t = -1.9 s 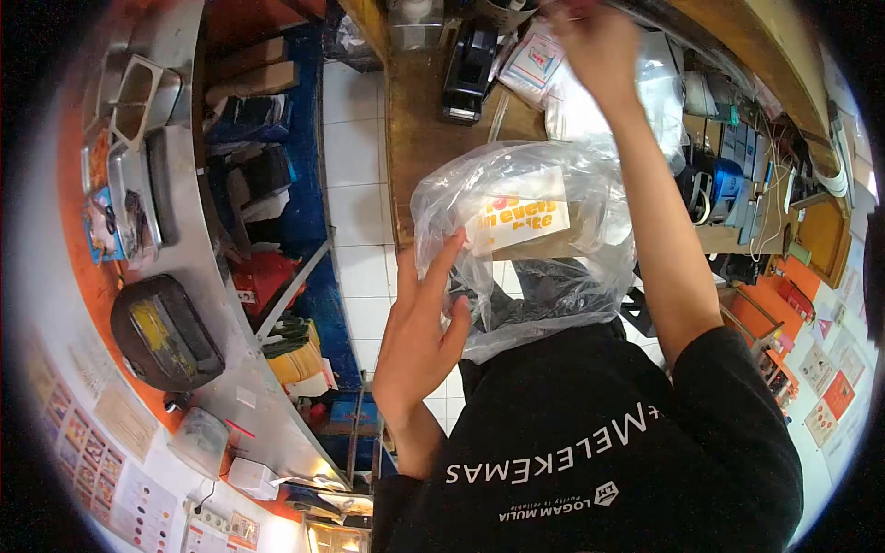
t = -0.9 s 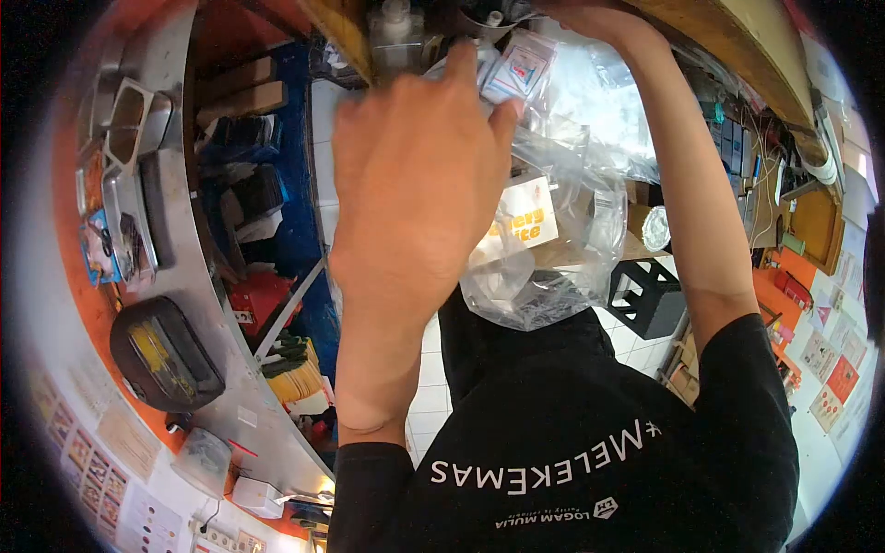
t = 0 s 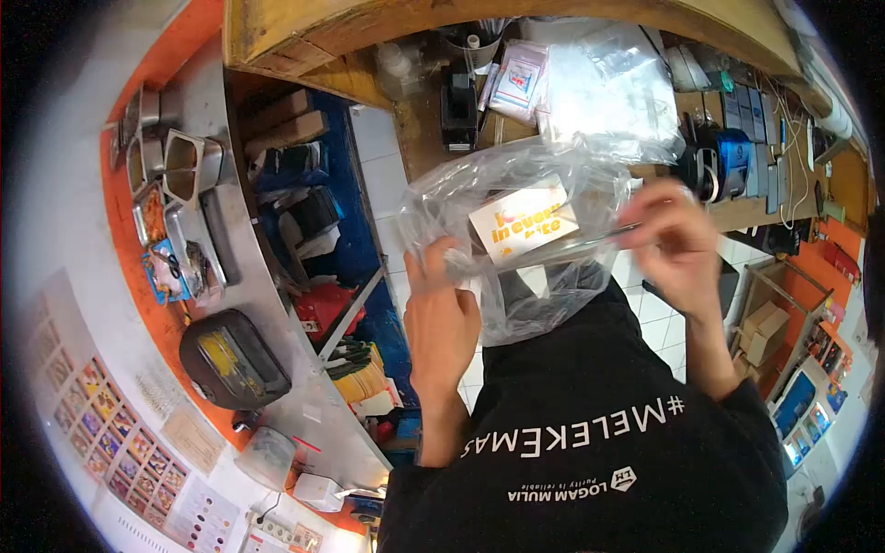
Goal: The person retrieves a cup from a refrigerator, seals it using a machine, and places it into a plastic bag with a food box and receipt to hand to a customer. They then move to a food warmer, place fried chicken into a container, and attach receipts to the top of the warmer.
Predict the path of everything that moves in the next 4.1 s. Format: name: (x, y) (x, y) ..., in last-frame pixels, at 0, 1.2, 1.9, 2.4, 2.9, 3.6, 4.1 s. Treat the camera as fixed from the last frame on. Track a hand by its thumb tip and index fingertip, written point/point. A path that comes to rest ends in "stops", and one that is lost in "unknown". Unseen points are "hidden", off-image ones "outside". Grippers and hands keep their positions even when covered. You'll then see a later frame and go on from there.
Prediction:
large clear plastic bag: (514, 232) (552, 235) (548, 243) (545, 248) (541, 260) (547, 306) (516, 201)
food box with yellow lettering: (524, 224) (542, 206) (540, 217) (541, 222) (535, 247) (552, 291) (509, 217)
wrapped black straw: (570, 245) (541, 189) (539, 192) (545, 197) (519, 231) (547, 274) hidden
left hand: (458, 309)/(456, 261) (472, 315)/(471, 278) (463, 330)/(461, 279) (483, 310)/(443, 274) (456, 312)/(447, 232) (426, 401)/(386, 354) (520, 245)/(506, 214)
right hand: (631, 244)/(636, 240) (735, 26)/(734, 23) (754, 15)/(746, 10) (767, 37)/(756, 28) (652, 231)/(626, 203) (741, 284)/(743, 258) (523, 244)/(520, 196)

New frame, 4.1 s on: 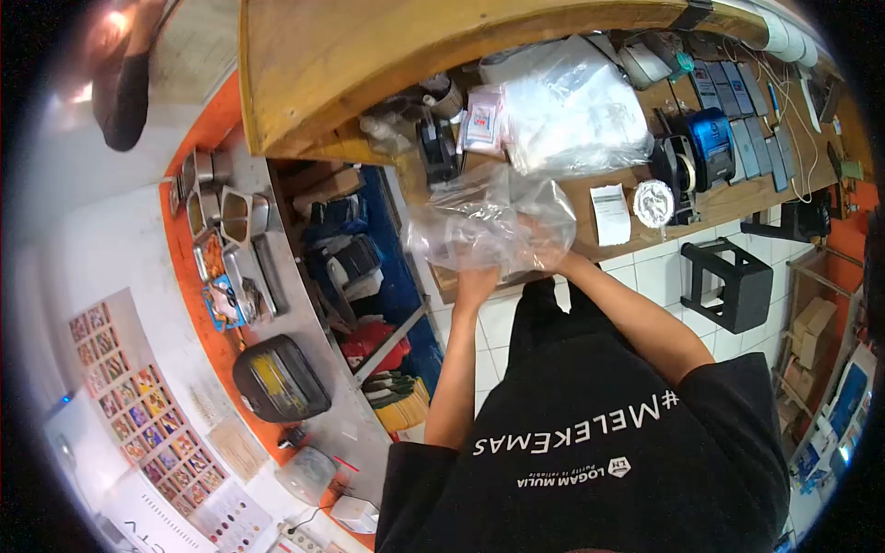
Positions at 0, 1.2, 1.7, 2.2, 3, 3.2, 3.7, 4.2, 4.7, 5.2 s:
large clear plastic bag: (491, 224) (553, 198) (521, 222) (517, 223) (527, 208) (529, 209) (570, 212) (563, 206) (540, 203) (569, 203)
food box with yellow lettering: (487, 238) hidden hidden hidden hidden hidden (539, 213) (538, 214) hidden hidden
left hand: (502, 261)/(486, 236) (560, 204)/(545, 181) (542, 240)/(536, 219) (538, 240)/(530, 216) (536, 234)/(531, 209) (532, 235)/(532, 213) (548, 233)/(541, 214) (545, 235)/(544, 223) (538, 221)/(534, 205) (549, 87)/(558, 78)
right hand: (500, 259)/(493, 219) (653, 61)/(648, 54) (639, 117)/(636, 124) (559, 222)/(559, 207) (544, 223)/(549, 204) (548, 229)/(557, 204) (568, 231)/(572, 210) (563, 231)/(569, 211) (561, 251)/(555, 238) (665, 195)/(662, 185)

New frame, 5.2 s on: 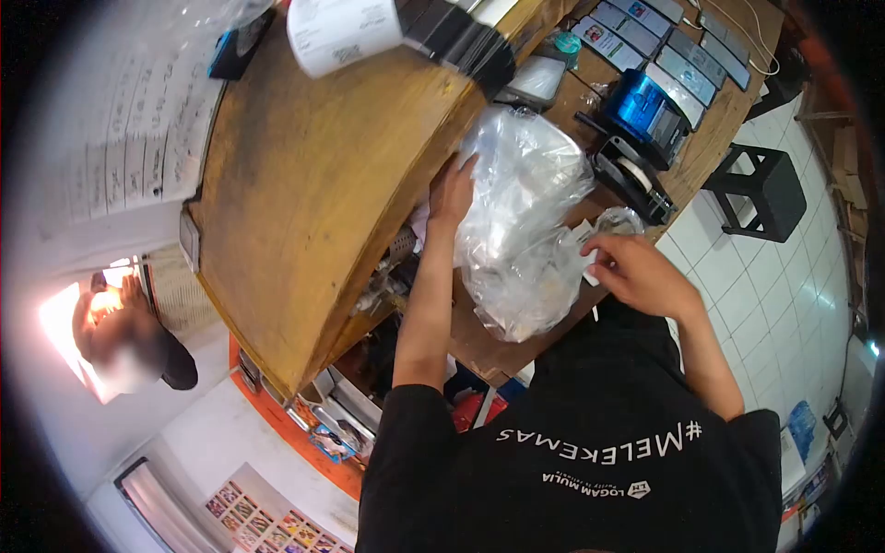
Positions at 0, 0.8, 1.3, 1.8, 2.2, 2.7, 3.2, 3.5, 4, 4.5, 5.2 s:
small clear plastic bag: hidden (483, 193) (441, 231) (483, 245) (514, 266) (501, 324) (493, 341) (590, 331) (640, 286) (644, 276) (640, 259)
left hand: (466, 177)/(468, 162) (473, 197)/(472, 190) (449, 222)/(439, 223) (492, 291)/(474, 273) (503, 255)/(500, 237) (488, 324)/(482, 313) (502, 343)/(491, 325) (590, 325)/(572, 321) (624, 289)/(625, 281) (655, 290)/(639, 292) (632, 247)/(630, 237)
right hand: (595, 271)/(591, 258) (483, 159)/(484, 160) (531, 165)/(523, 179) (495, 198)/(507, 196) (516, 285)/(539, 275) (504, 320)/(508, 311) (499, 349)/(497, 334) (591, 327)/(596, 315) (662, 272)/(660, 260) (661, 262)/(660, 254) (666, 246)/(672, 237)

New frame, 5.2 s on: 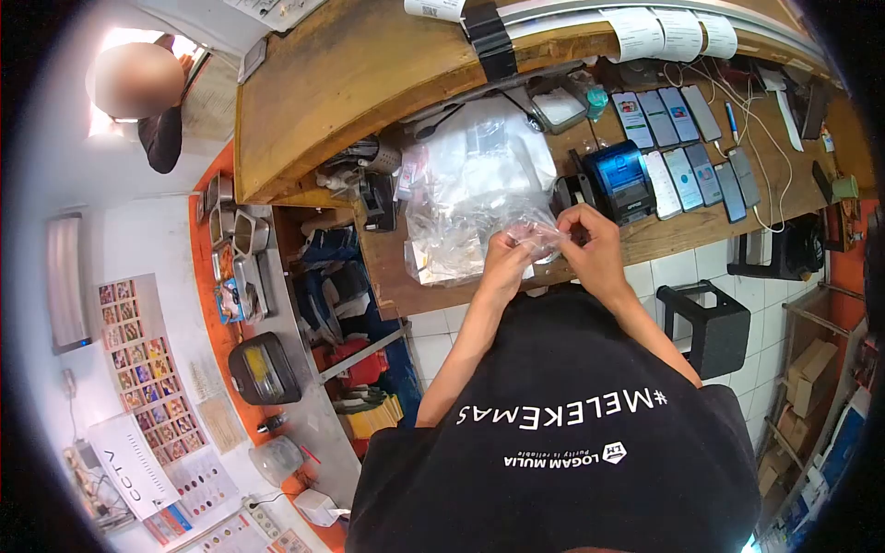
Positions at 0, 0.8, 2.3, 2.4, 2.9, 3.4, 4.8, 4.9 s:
sealed drink cup: (549, 241) (549, 241) (549, 241) (549, 241) (549, 241) (540, 228) (326, 299) (320, 301)
small clear plastic bag: (536, 241) (537, 231) (538, 262) (531, 269) (477, 303) (410, 327) (327, 305) (318, 303)
left hand: (537, 233)/(541, 229) (538, 235)/(533, 232) (516, 256)/(519, 235) (516, 263)/(521, 242) (454, 345)/(464, 320) (389, 342)/(381, 315) (316, 297)/(328, 264) (310, 302)/(321, 265)
right hand: (558, 236)/(565, 232) (557, 239)/(558, 229) (558, 253)/(555, 247) (551, 258)/(546, 248) (486, 308)/(475, 280) (535, 263)/(530, 219) (329, 318)/(300, 285) (323, 313)/(292, 282)

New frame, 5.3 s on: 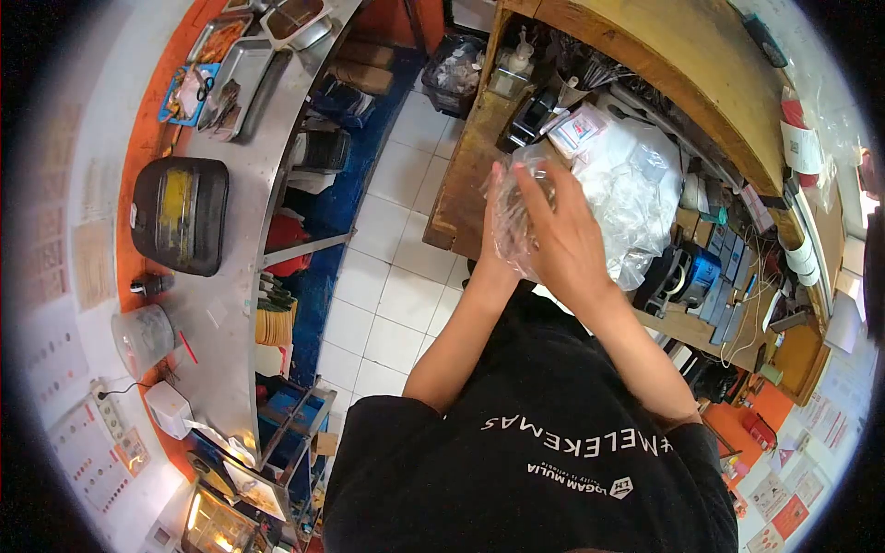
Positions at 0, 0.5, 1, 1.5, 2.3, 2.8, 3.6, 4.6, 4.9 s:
sealed drink cup: (523, 214) (506, 210) (500, 211) (492, 205) (485, 242) (491, 199) stops
small clear plastic bag: (520, 214) (513, 204) (502, 207) (493, 208) (506, 235) (496, 193) stops
left hand: (487, 171)/(535, 156) (468, 190)/(503, 178) (471, 190)/(498, 181) (467, 200)/(482, 197) (462, 241)/(441, 243) (484, 209)/(472, 166) (498, 178)/(497, 181) (459, 192)/(459, 185) (469, 191)/(468, 177)
right hand: (539, 226)/(535, 163) (559, 208)/(561, 181) (535, 186)/(535, 164) (517, 204)/(520, 195) (548, 252)/(563, 246) (509, 218)/(500, 175) (506, 201)/(510, 193) (531, 222)/(532, 223) (533, 217)/(534, 216)

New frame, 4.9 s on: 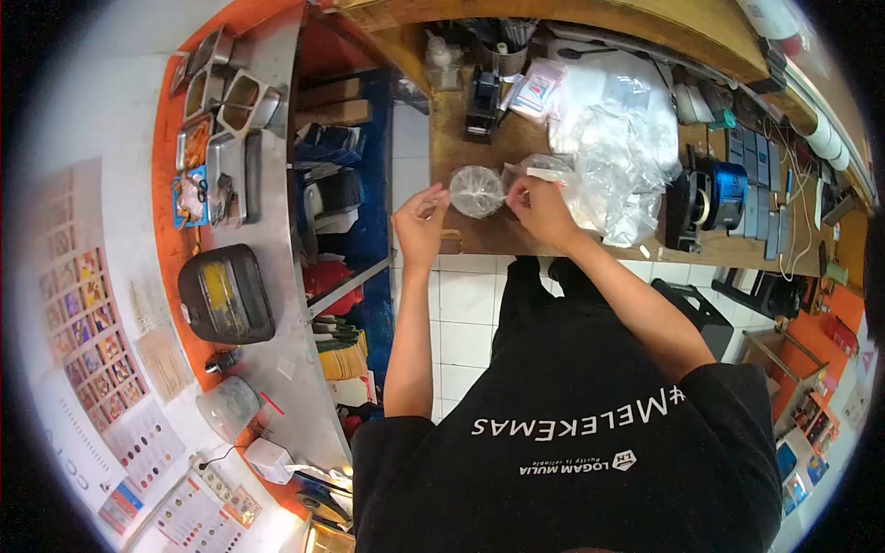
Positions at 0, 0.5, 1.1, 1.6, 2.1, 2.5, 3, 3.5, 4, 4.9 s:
large clear plastic bag: (588, 194) (588, 194) (588, 194) (607, 202) (631, 182) (629, 165) (643, 160) (617, 157) (586, 163) (580, 159)
small clear plastic bag: (476, 192) (476, 190) (495, 192) (557, 139) hidden hidden hidden hidden hidden hidden
left hand: (444, 199)/(439, 187) (453, 201)/(453, 187) (482, 176)/(471, 157) (616, 157)/(596, 135) (640, 167)/(631, 115) (625, 186)/(628, 128) (648, 153)/(616, 112) (589, 109)/(586, 91) (565, 132)/(565, 88) (526, 152)/(539, 126)
right hand: (513, 200)/(516, 198) (494, 189)/(501, 184) (499, 208)/(505, 143) (642, 202)/(642, 200) (684, 159)/(660, 167) (684, 165)/(664, 138) (684, 88)/(693, 83) (715, 102)/(723, 90) (617, 132)/(619, 132) (575, 163)/(574, 147)

